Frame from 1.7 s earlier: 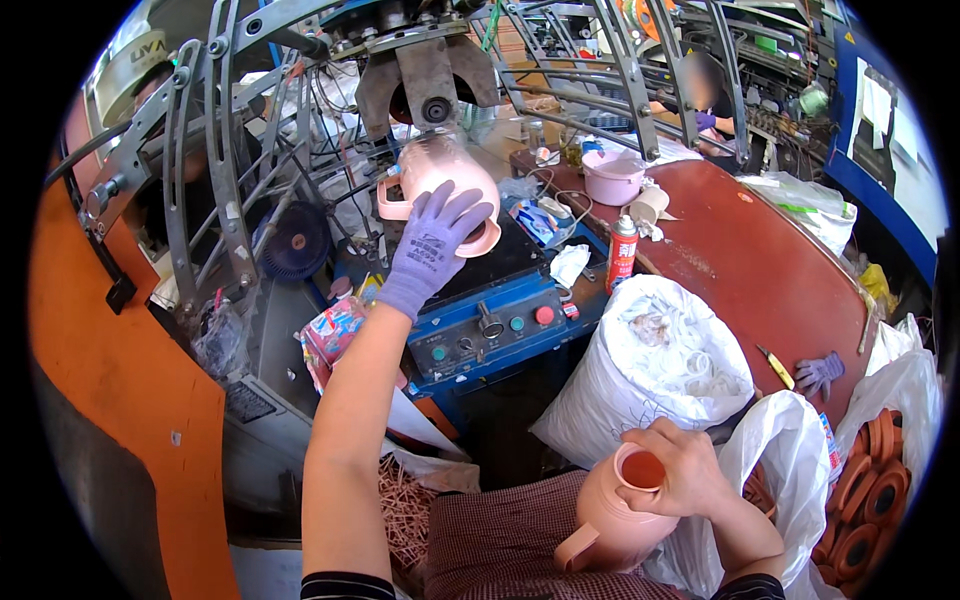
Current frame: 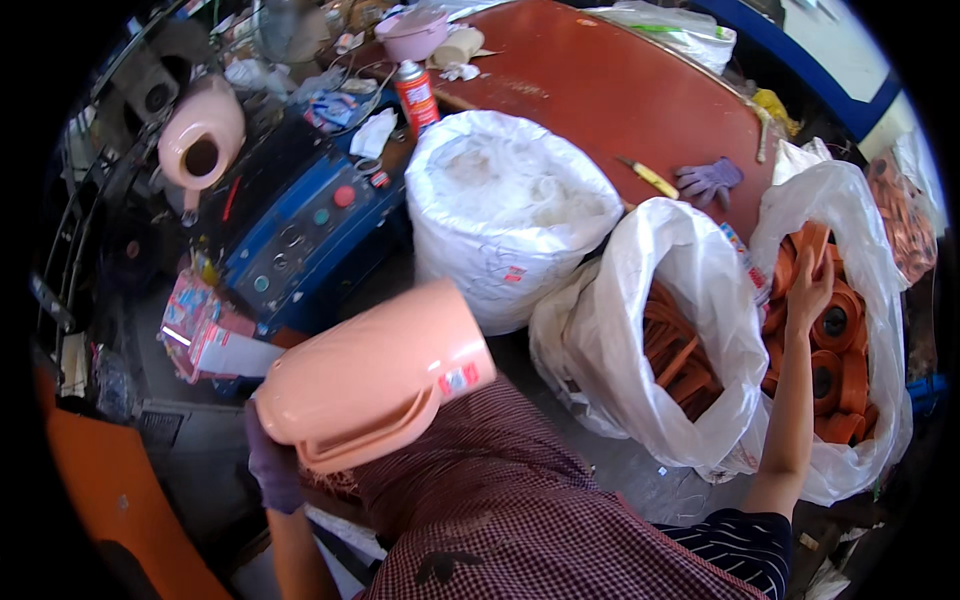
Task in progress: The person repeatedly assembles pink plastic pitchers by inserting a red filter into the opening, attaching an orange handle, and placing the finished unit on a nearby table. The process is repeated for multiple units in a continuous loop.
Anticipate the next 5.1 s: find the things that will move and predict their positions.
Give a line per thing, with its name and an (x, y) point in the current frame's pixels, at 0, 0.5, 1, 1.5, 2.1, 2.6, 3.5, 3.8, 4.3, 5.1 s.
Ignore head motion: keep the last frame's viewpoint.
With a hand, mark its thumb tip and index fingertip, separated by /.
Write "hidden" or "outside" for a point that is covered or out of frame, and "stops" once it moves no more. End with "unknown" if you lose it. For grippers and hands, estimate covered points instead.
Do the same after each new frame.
pink plastic pitcher: (375, 375) (362, 400) (355, 389) (366, 422) (378, 409) (386, 423) (352, 464) (355, 469) (358, 479) (399, 292)
round orange pitcher base: (810, 247) (355, 336) (358, 339) (450, 399) (512, 415) hidden hidden hidden hidden hidden
orange U-shaped handle: hidden hidden hidden hidden (681, 361) (549, 244) (266, 288) (264, 347) (311, 323) (127, 180)
left hand: (258, 404)/(272, 386) (333, 460)/(326, 436) (259, 442)/(262, 421) (295, 409)/(308, 386) (261, 397)/(245, 360) (381, 468)/(318, 371) (318, 512)/(245, 441) (353, 524)/(279, 452) (331, 422)/(349, 403) (202, 354)/(229, 287)
right hand: (810, 254)/(816, 251) (421, 379)/(412, 311) (425, 384)/(412, 320) (465, 500)/(438, 445) (692, 354)/(687, 348) (609, 251)/(598, 228) (321, 311)/(339, 352) (312, 349)/(319, 372) (410, 313)/(427, 342) (465, 365)/(466, 335)

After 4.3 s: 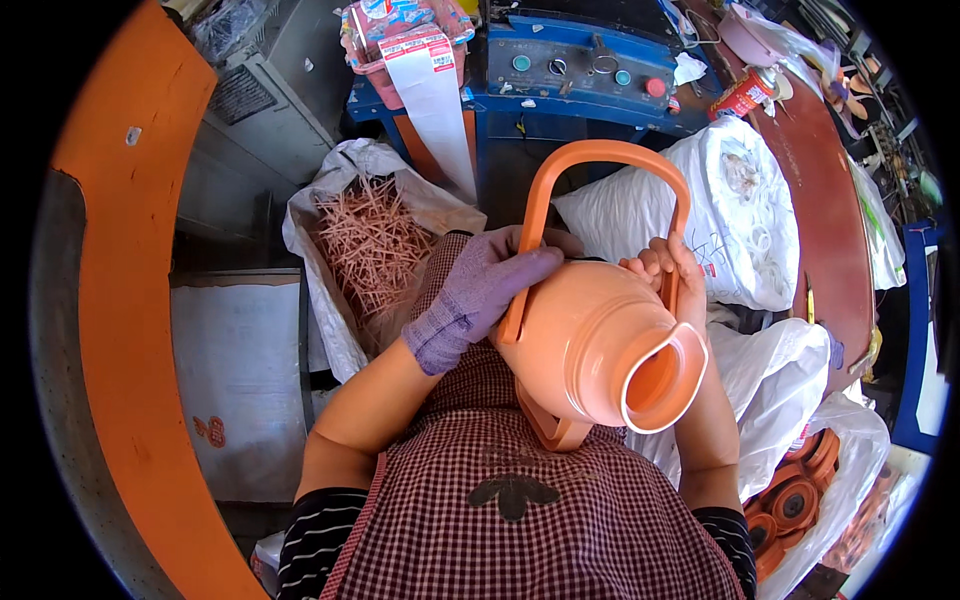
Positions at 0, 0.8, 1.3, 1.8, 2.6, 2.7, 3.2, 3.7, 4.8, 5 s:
pink plastic pitcher: (593, 345) (702, 216) (898, 240) (879, 167) (879, 167) (879, 167) (879, 167) (879, 167) hidden hidden
round orange pitcher base: hidden hidden (872, 254) (882, 175) (882, 175) (882, 175) hidden hidden hidden hidden
orange U-shaped handle: (607, 151) hidden (862, 173) hidden hidden hidden hidden hidden hidden hidden
yellow utility knife: (810, 303) (810, 303) (810, 303) (810, 303) (808, 306) (810, 303) (743, 177) hidden hidden hidden
left hand: (559, 253)/(572, 248) (612, 66)/(646, 54) (526, 269)/(528, 260) (605, 259)/(616, 227) (665, 225)/(683, 206) (670, 228)/(690, 204) (535, 258)/(533, 229) (289, 417)/(279, 424) (325, 526)/(328, 530) (329, 540)/(323, 539)
right hand: (683, 234)/(676, 267) (718, 320)/(729, 300) (873, 236)/(864, 252) (763, 204)/(762, 206) (803, 319)/(805, 322) (805, 313)/(806, 318) (731, 180)/(731, 185) (778, 163)/(779, 164) (605, 270)/(600, 267) (601, 268)/(595, 266)

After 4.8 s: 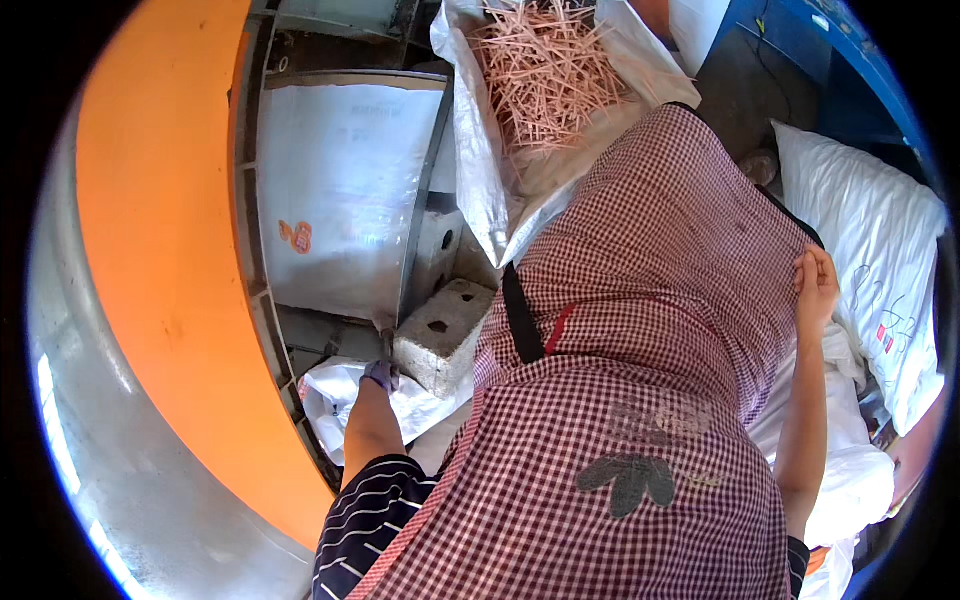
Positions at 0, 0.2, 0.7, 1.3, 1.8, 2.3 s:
metal rod with cloth tip: (386, 339) (386, 339) (386, 339) (316, 325) (321, 225) (432, 271)
left hand: (395, 363)/(397, 368) (393, 376)/(388, 371) (412, 372)/(410, 373) (301, 302)/(295, 306) (374, 288)/(355, 282) (360, 344)/(366, 348)
right hand: (808, 253)/(804, 243) (805, 247)/(799, 238) (802, 241)/(798, 234) (805, 245)/(801, 241) (788, 251)/(784, 244) (778, 201)/(780, 191)

